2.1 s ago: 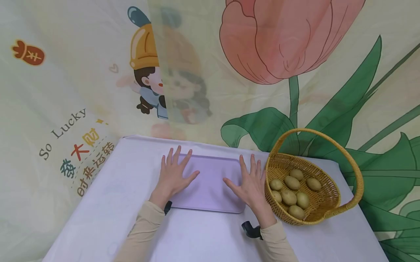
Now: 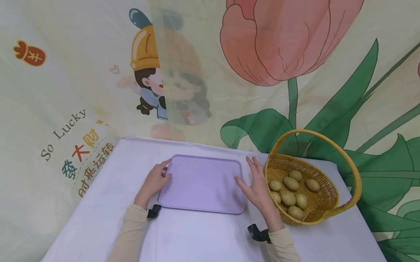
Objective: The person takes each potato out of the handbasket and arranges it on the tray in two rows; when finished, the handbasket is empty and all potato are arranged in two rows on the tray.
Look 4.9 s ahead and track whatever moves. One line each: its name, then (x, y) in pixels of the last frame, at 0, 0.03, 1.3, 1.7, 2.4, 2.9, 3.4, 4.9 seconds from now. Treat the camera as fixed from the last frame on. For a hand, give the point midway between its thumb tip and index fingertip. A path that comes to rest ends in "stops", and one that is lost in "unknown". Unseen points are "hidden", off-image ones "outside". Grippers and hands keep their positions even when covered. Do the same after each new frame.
right hand: (242, 168) (242, 167) (286, 169) (283, 173) (295, 175) (307, 181) (304, 172) (297, 171)

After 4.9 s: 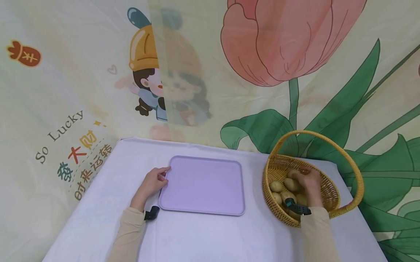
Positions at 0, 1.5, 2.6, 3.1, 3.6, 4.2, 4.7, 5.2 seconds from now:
small yellow-brown potato: (293, 175) (268, 169) (213, 173) (196, 175) (188, 173) (185, 171) (185, 169) (186, 168)
right hand: (297, 171) (270, 166) (213, 171) (196, 173) (186, 172) (184, 171) (184, 168) (186, 167)

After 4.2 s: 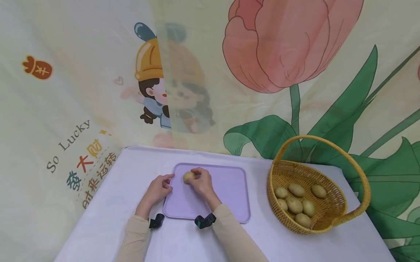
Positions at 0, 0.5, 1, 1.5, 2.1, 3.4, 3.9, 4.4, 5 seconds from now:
right hand: (188, 177) (188, 174) (191, 173) (199, 168) (210, 160) (273, 162) (292, 167) (301, 173) (302, 181)

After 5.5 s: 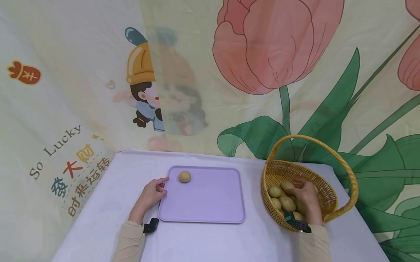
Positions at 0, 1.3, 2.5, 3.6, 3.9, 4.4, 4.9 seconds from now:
small yellow-brown potato: (288, 188) (286, 177) (272, 173) (227, 176) (220, 176) (206, 179) (202, 178)
right hand: (292, 184) (289, 176) (275, 171) (228, 177) (220, 177) (206, 179) (201, 178)

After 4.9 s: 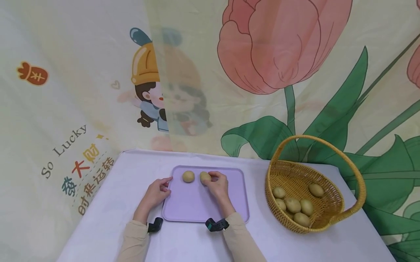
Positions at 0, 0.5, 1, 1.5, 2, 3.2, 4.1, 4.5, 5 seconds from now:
right hand: (205, 178) (203, 179) (202, 179) (205, 178) (213, 174) (259, 169) (285, 181) (283, 183) (278, 185)

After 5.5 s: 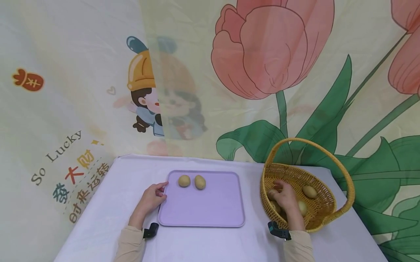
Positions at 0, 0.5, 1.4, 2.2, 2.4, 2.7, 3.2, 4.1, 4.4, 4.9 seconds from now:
small yellow-brown potato: (272, 194) (274, 190) (271, 183) (254, 176) (247, 175) (238, 175) (224, 179) (212, 184) stops
right hand: (272, 189) (274, 186) (274, 178) (253, 173) (246, 172) (237, 172) (224, 176) (211, 181) (210, 181) (214, 179)

